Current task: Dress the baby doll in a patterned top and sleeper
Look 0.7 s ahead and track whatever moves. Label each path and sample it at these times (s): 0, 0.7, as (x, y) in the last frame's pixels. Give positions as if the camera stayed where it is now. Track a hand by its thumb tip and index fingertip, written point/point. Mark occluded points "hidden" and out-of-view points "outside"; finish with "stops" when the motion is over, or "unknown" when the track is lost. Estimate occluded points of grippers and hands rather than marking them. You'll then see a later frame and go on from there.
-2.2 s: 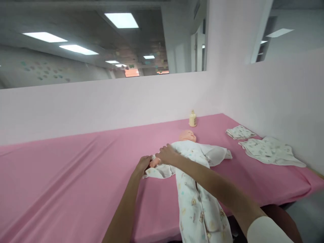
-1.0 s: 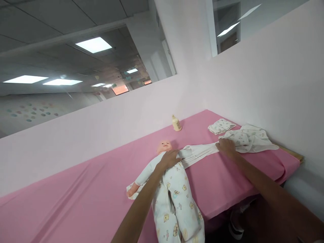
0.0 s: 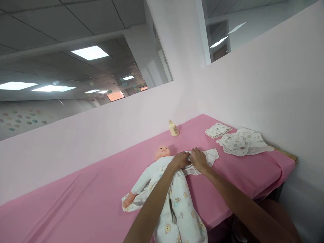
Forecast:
white baby top with yellow print: (207, 159) (198, 166)
right hand: (193, 156)/(192, 155) (204, 152)/(203, 153)

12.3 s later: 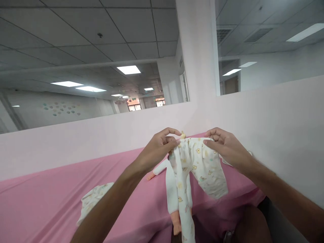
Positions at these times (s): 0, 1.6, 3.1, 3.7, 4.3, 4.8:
patterned baby pants: (195, 165) (183, 229) (84, 231) (85, 224) (84, 221) (84, 221)
left hand: (181, 140)/(181, 137) (184, 208)/(182, 219) (99, 226)/(66, 241) (94, 220)/(62, 240) (155, 184)/(154, 181) unknown
right hand: (204, 140)/(203, 139) outside/(171, 222) (206, 215)/(202, 223) (204, 212)/(201, 221) (212, 200)/(209, 205) (230, 185)/(230, 182)

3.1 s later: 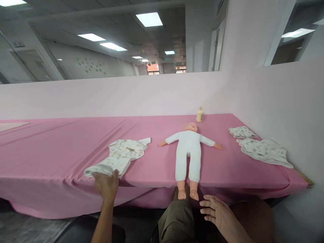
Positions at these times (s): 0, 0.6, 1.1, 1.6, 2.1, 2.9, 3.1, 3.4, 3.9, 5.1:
white baby top with green print: (265, 151) (265, 151) (265, 151) (265, 151) (262, 147) (223, 141) (217, 137) (210, 126) (234, 143) (175, 161)
left hand: (118, 169)/(96, 172) (114, 164)/(93, 170) (165, 152)/(164, 148) unknown
right hand: (212, 196)/(204, 198) (210, 193)/(203, 196) (222, 185)/(215, 186) (244, 176)/(244, 172) (258, 151)/(255, 152) (214, 104)/(207, 113) (229, 94)/(232, 106) (236, 90)/(250, 103) (243, 54)/(249, 68) (186, 183)/(176, 168)

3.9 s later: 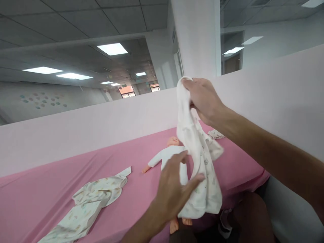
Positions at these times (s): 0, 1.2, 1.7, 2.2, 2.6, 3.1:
white baby top with green print: (198, 155) (144, 197) (174, 186) (185, 185) (180, 181) (172, 189)
left hand: (189, 165)/(183, 155) (139, 138)/(134, 155) (143, 156)/(142, 155) (182, 169)/(181, 165) (167, 157)/(164, 169) (166, 162)/(159, 170)
right hand: (182, 80)/(188, 91) (174, 212)/(160, 198) (177, 157)/(181, 161) (176, 151)/(175, 148) (193, 149)/(193, 143) (191, 165)/(198, 170)

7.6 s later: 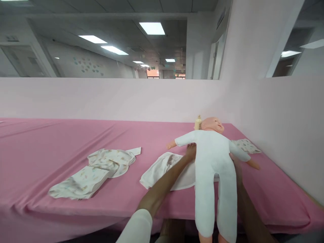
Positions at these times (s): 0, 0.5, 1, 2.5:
white baby top with green print: hidden (171, 171) (169, 170) (163, 171)

